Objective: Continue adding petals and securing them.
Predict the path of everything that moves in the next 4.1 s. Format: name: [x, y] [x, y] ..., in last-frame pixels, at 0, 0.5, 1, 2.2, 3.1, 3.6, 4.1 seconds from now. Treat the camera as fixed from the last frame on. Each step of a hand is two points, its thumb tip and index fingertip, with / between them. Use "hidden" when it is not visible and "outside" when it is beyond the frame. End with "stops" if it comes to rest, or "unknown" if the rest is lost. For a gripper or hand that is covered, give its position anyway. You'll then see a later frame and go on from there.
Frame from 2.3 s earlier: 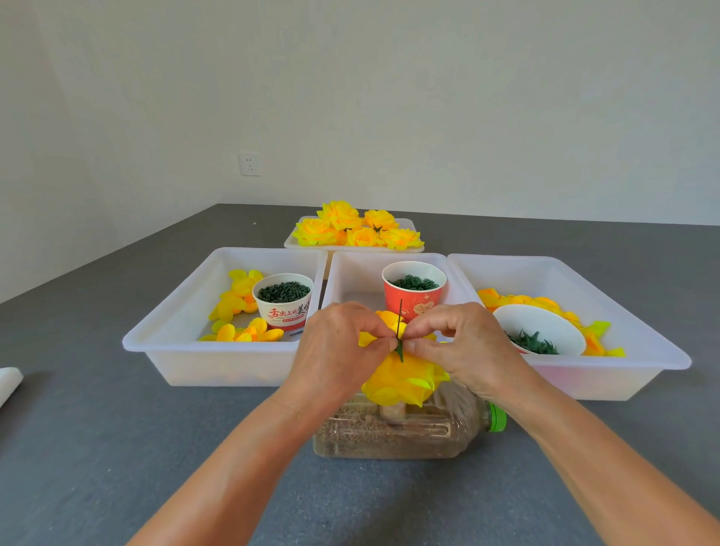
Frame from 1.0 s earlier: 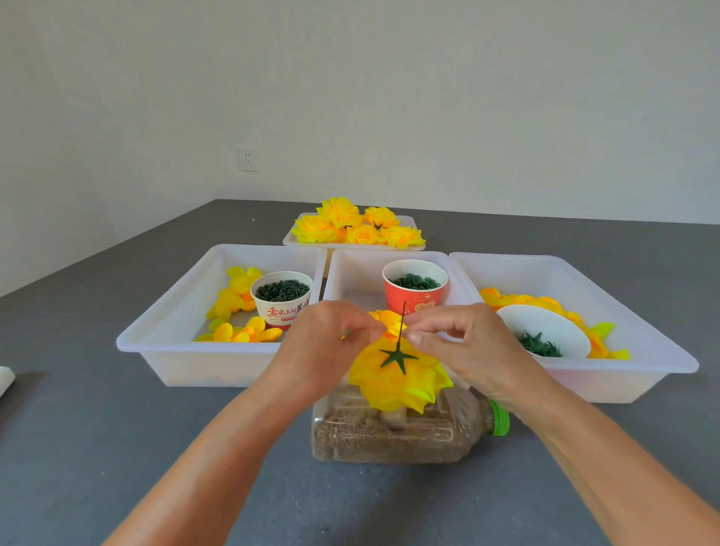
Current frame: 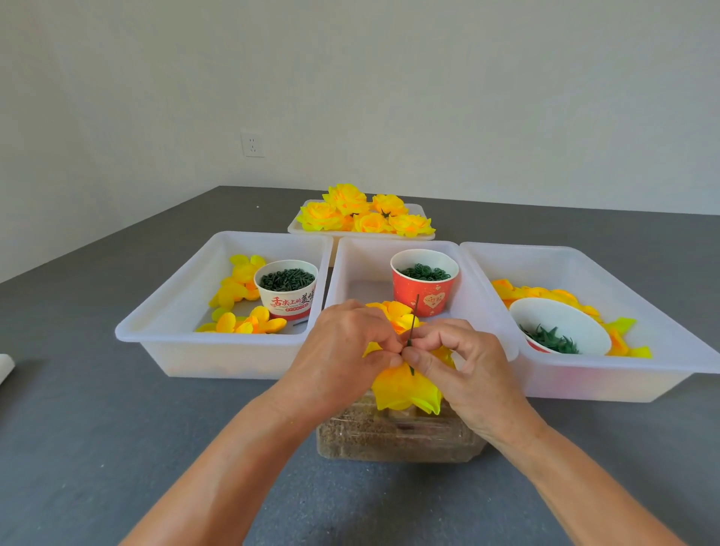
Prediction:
yellow fabric rose: [407, 374] [407, 369] [409, 371] [405, 366] [409, 371] [408, 369] [404, 351]
left hand: [403, 355]/[400, 351] [422, 318]/[422, 323] [423, 311]/[415, 324] [421, 312]/[411, 325] [418, 315]/[414, 327] [420, 314]/[418, 326] [372, 374]/[370, 359]
right hand: [403, 355]/[406, 354] [393, 344]/[400, 347] [393, 346]/[403, 355] [395, 338]/[405, 341] [405, 360]/[395, 343] [395, 360]/[392, 345] [404, 319]/[406, 331]

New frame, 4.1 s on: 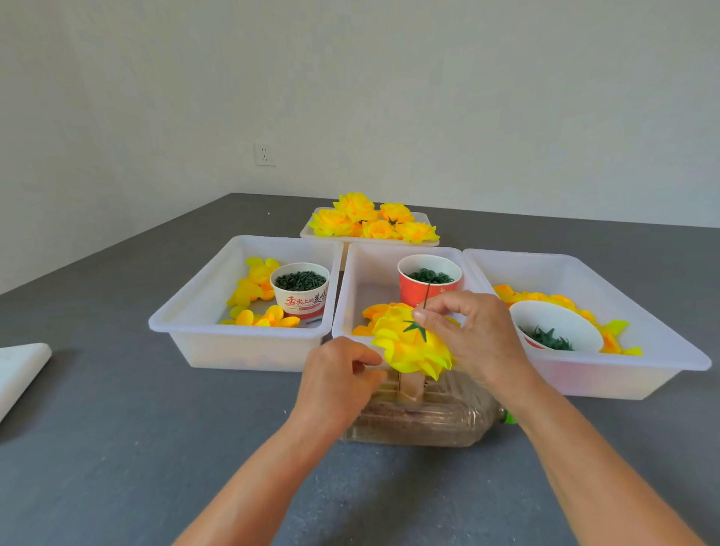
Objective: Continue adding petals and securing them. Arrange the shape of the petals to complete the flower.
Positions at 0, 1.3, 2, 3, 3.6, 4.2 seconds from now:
yellow fabric rose: [413, 341] [428, 314] [460, 243] [422, 241] [407, 230] [411, 241]
left hand: [382, 364]/[381, 351] [430, 348]/[419, 340] [426, 332]/[427, 337] [410, 229]/[405, 230] [380, 219]/[387, 212] [382, 239]/[388, 231]
right hand: [413, 313]/[415, 323] [427, 279]/[428, 288] [473, 228]/[477, 236] [418, 254]/[421, 248] [399, 248]/[405, 241] [407, 256]/[411, 252]

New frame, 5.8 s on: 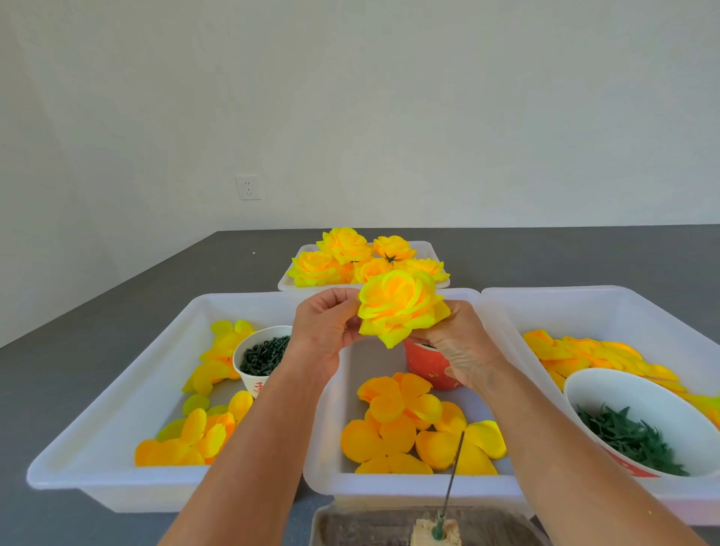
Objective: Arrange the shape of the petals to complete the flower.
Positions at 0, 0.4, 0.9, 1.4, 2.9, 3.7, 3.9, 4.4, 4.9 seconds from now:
yellow fabric rose: [402, 305] [397, 313] [402, 296] [414, 295] [407, 310] [398, 320] [402, 307] stops
left hand: [364, 297]/[368, 298] [363, 297]/[372, 285] [348, 284]/[358, 270] [391, 300]/[386, 293] [400, 311]/[383, 296] [377, 297]/[375, 300] [368, 279]/[379, 276] [361, 277]/[366, 280] [367, 294]/[374, 284]
right hand: [392, 323]/[396, 308] [397, 320]/[393, 311] [393, 320]/[396, 305] [410, 307]/[411, 310] [404, 310]/[401, 305] [394, 319]/[393, 323] [403, 312]/[401, 313] [412, 320]/[410, 308] [406, 312]/[405, 312]

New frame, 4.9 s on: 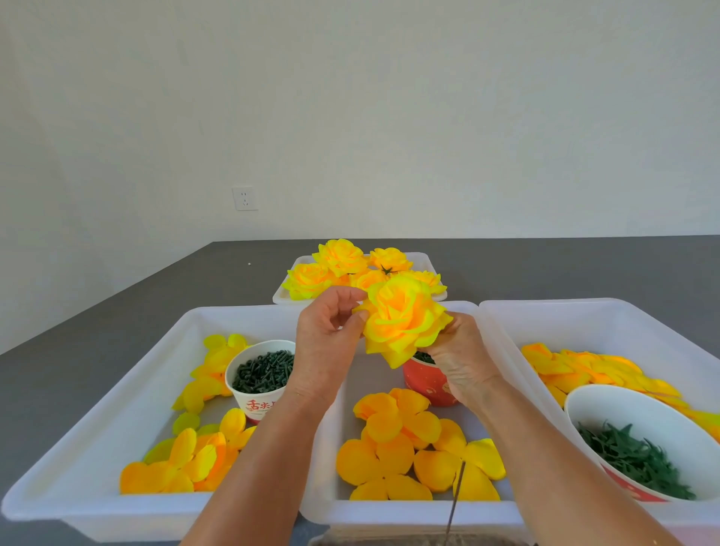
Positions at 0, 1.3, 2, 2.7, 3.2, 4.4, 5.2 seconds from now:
yellow fabric rose: [403, 319] [405, 310] [399, 314] [383, 332] [378, 342] [396, 310] [404, 306]
left hand: [364, 309]/[371, 299] [379, 316]/[381, 295] [354, 292]/[368, 296] [354, 303]/[360, 299] [356, 304]/[358, 307] [340, 289]/[350, 287] [373, 302]/[372, 305]
right hand: [403, 326]/[403, 327] [392, 326]/[394, 323] [394, 326]/[397, 321] [381, 341]/[380, 339] [381, 349]/[371, 343] [394, 326]/[395, 321] [408, 323]/[400, 320]

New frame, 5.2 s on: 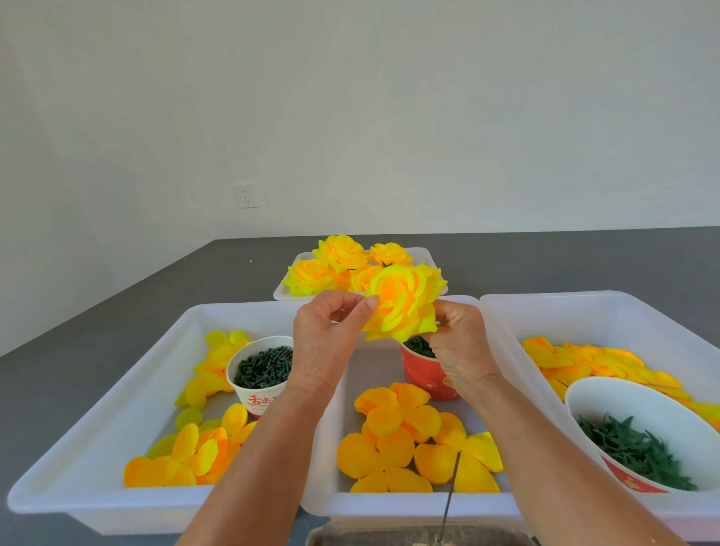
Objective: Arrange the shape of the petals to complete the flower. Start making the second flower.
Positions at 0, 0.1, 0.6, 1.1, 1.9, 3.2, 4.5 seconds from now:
yellow fabric rose: [403, 301] [397, 309] [402, 303] [381, 311] [382, 307] [379, 262] [371, 262]
left hand: [371, 297]/[370, 300] [365, 302]/[366, 303] [351, 283]/[361, 291] [353, 301]/[352, 308] [357, 287]/[355, 296] [352, 253]/[355, 252] [220, 363]/[224, 364]
right hand: [408, 317]/[399, 315] [402, 321]/[397, 322] [404, 320]/[399, 315] [392, 328]/[390, 324] [407, 312]/[406, 308] [393, 247]/[405, 256] [337, 316]/[346, 331]

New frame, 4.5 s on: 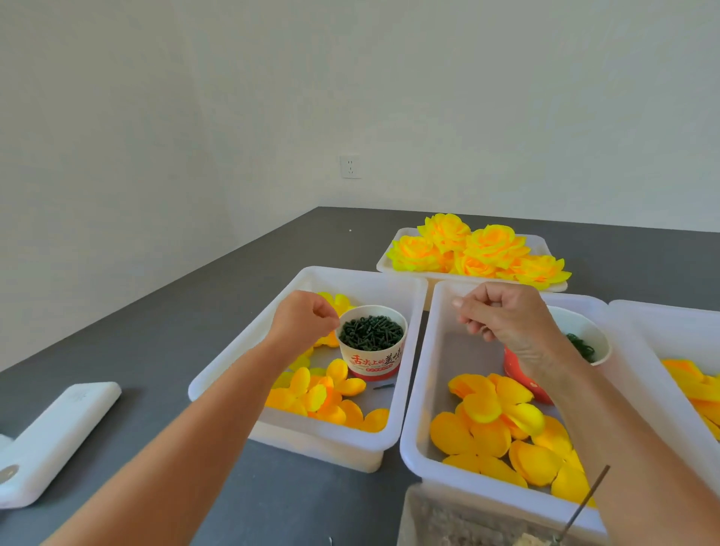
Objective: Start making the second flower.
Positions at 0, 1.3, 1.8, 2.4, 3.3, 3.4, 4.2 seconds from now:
small yellow petal piece: hidden [387, 301] [397, 318] [410, 321] [412, 331] stops
left hand: [332, 321]/[336, 323] [375, 299]/[376, 301] [404, 322]/[393, 324] [415, 319]/[419, 318] [414, 320]/[420, 301] [415, 320]/[419, 306] [410, 313]/[408, 314]
right hand: [451, 297]/[459, 313] [396, 310]/[398, 306] [404, 317]/[410, 318] [412, 303]/[413, 306] [410, 302]/[428, 319] [410, 303]/[419, 317] [415, 291]/[414, 307]

